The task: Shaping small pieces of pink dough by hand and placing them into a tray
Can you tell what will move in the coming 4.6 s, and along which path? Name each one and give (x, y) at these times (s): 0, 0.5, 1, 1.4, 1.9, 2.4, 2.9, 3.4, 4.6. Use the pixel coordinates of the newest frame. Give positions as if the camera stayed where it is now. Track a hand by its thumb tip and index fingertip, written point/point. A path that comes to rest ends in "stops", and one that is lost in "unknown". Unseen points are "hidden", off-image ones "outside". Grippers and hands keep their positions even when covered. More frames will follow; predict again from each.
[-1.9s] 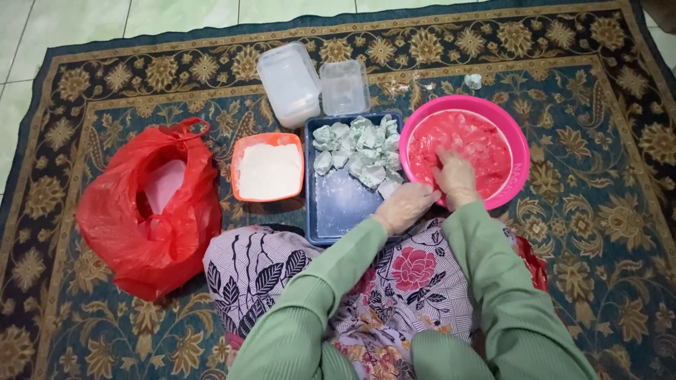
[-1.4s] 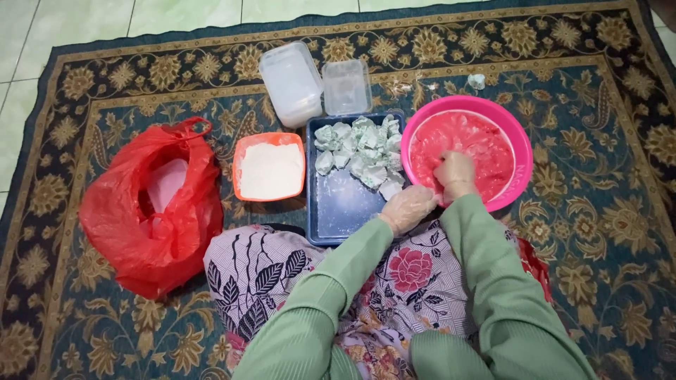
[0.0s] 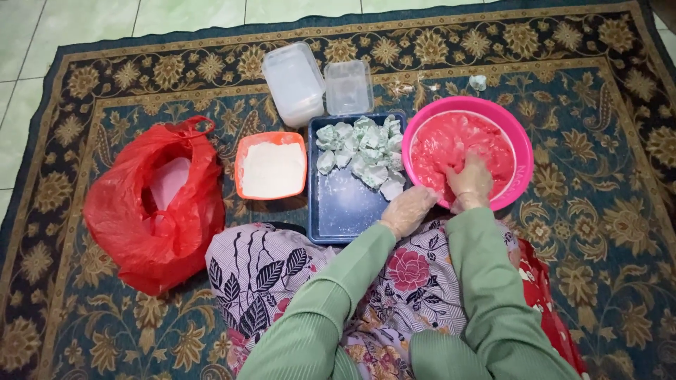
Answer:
right hand: (444, 168)/(462, 163) (443, 179)/(445, 171) (452, 172)/(455, 164) (441, 179)/(451, 178) (473, 158)/(470, 159) (447, 176)/(458, 182) (460, 174)/(456, 179) (459, 167)/(462, 166) (479, 162)/(483, 159)

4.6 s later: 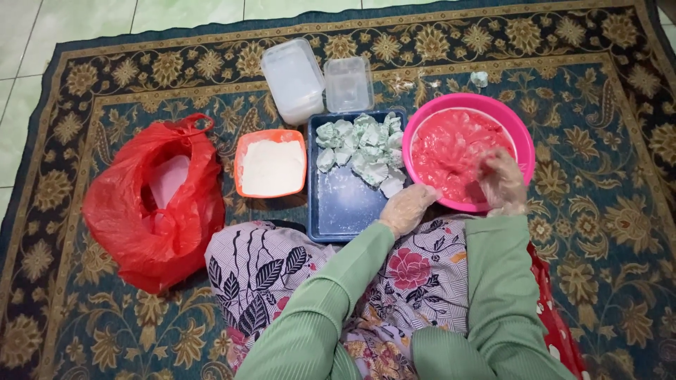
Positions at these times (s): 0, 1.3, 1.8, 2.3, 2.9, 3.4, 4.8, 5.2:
small piece of pink dough: (487, 166) (368, 184) (351, 196) (358, 202) (356, 192) (358, 195) (357, 195) (361, 186)
left hand: (430, 202)/(433, 201) (363, 181)/(368, 180) (347, 186)/(358, 181) (363, 196)/(363, 197) (359, 192)/(356, 189) (361, 201)/(357, 193) (352, 187)/(354, 187) (347, 183)/(348, 181)
right hand: (484, 159)/(488, 155) (364, 191)/(368, 172) (352, 196)/(357, 176) (357, 202)/(359, 195) (373, 182)/(372, 179) (368, 186)/(372, 186) (361, 197)/(363, 189) (380, 181)/(376, 180)

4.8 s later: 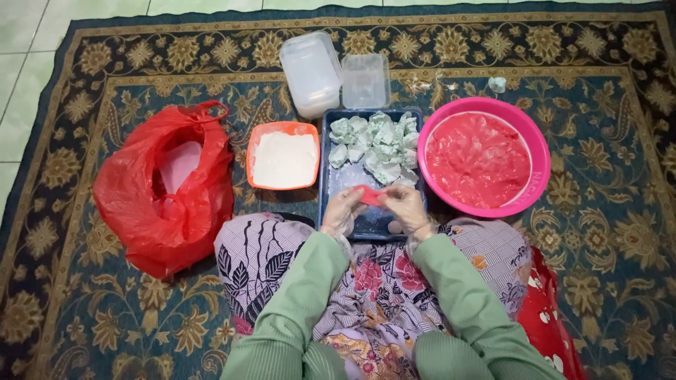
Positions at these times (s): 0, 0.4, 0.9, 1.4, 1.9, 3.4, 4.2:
small piece of pink dough: (370, 196) (376, 188) (372, 194) (377, 196) (383, 190) (373, 187) (372, 190)
left hand: (365, 188)/(367, 188) (361, 183)/(362, 181) (372, 193)/(374, 187) (382, 197)/(381, 189) (371, 191)/(370, 192) (355, 179)/(356, 180) (365, 185)/(369, 184)
right hand: (374, 198)/(377, 190) (395, 184)/(391, 182) (366, 205)/(380, 180) (370, 201)/(377, 186) (400, 182)/(401, 178) (385, 187)/(390, 182) (373, 196)/(383, 174)

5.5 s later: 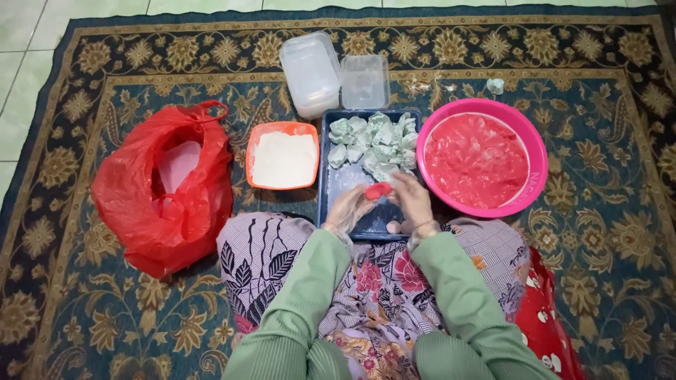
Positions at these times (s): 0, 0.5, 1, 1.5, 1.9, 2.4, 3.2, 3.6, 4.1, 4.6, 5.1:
left hand: (367, 182)/(372, 186) (367, 183)/(369, 187) (373, 188)/(373, 190) (349, 179)/(352, 180) (358, 178)/(365, 180) (365, 185)/(367, 184) (353, 177)/(372, 179) (379, 189)/(381, 184) (376, 193)/(380, 187) (367, 182)/(366, 181) (373, 187)/(377, 183)
right hand: (395, 183)/(394, 171) (360, 207)/(372, 181) (373, 199)/(376, 190) (392, 187)/(395, 183) (397, 180)/(396, 174) (369, 193)/(381, 172) (381, 188)/(386, 176) (369, 198)/(374, 186) (366, 197)/(367, 187) (396, 179)/(400, 176) (393, 179)/(392, 170)

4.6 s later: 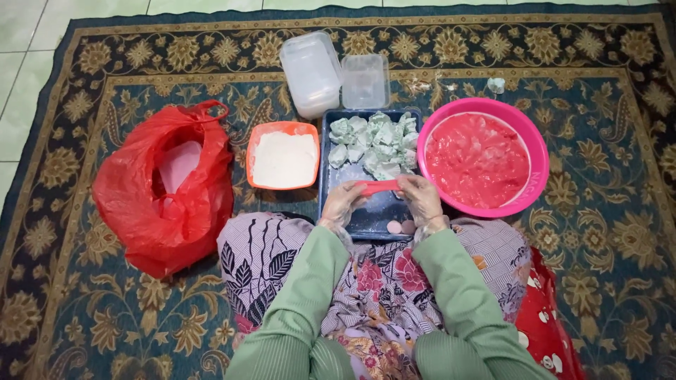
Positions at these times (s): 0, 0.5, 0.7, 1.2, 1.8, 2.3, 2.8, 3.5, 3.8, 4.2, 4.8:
left hand: (368, 183)/(367, 182) (374, 187)/(378, 183) (376, 192)/(385, 184) (374, 183)/(381, 189) (356, 175)/(358, 179) (369, 181)/(374, 180) (371, 183)/(373, 185) (362, 180)/(363, 181) (356, 178)/(355, 179) (372, 181)/(379, 184) (377, 185)/(377, 189)
right hand: (397, 179)/(401, 176) (394, 180)/(393, 171) (369, 193)/(384, 169) (365, 197)/(371, 184) (388, 182)/(391, 180) (384, 185)/(386, 178) (363, 205)/(373, 179) (387, 187)/(391, 180) (400, 179)/(402, 176) (374, 191)/(377, 186) (367, 198)/(370, 186)

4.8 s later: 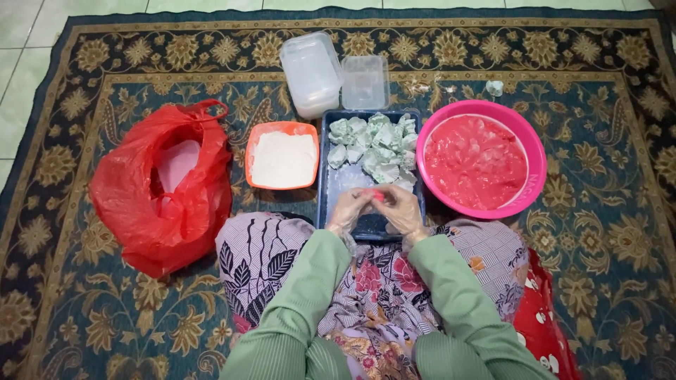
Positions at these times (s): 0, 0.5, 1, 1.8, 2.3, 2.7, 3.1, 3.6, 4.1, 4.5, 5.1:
small piece of pink dough: (378, 196) (376, 186) (375, 190) (375, 197) (377, 188) (377, 194) (375, 193) (375, 191) (380, 183) (378, 192) (380, 195)
left hand: (376, 187)/(376, 192) (355, 179)/(355, 181) (365, 179)/(374, 184) (372, 190)/(373, 190) (357, 183)/(356, 184) (369, 181)/(377, 186) (373, 186)/(376, 190) (365, 185)/(366, 185) (355, 182)/(357, 180) (372, 185)/(379, 188) (374, 186)/(375, 192)
right hand: (366, 201)/(369, 189) (389, 188)/(394, 181) (380, 191)/(383, 179) (374, 202)/(379, 191) (393, 187)/(398, 180) (377, 193)/(380, 180) (362, 205)/(370, 181) (379, 194)/(385, 185) (408, 179)/(411, 177) (376, 191)/(380, 182) (372, 199)/(376, 189)

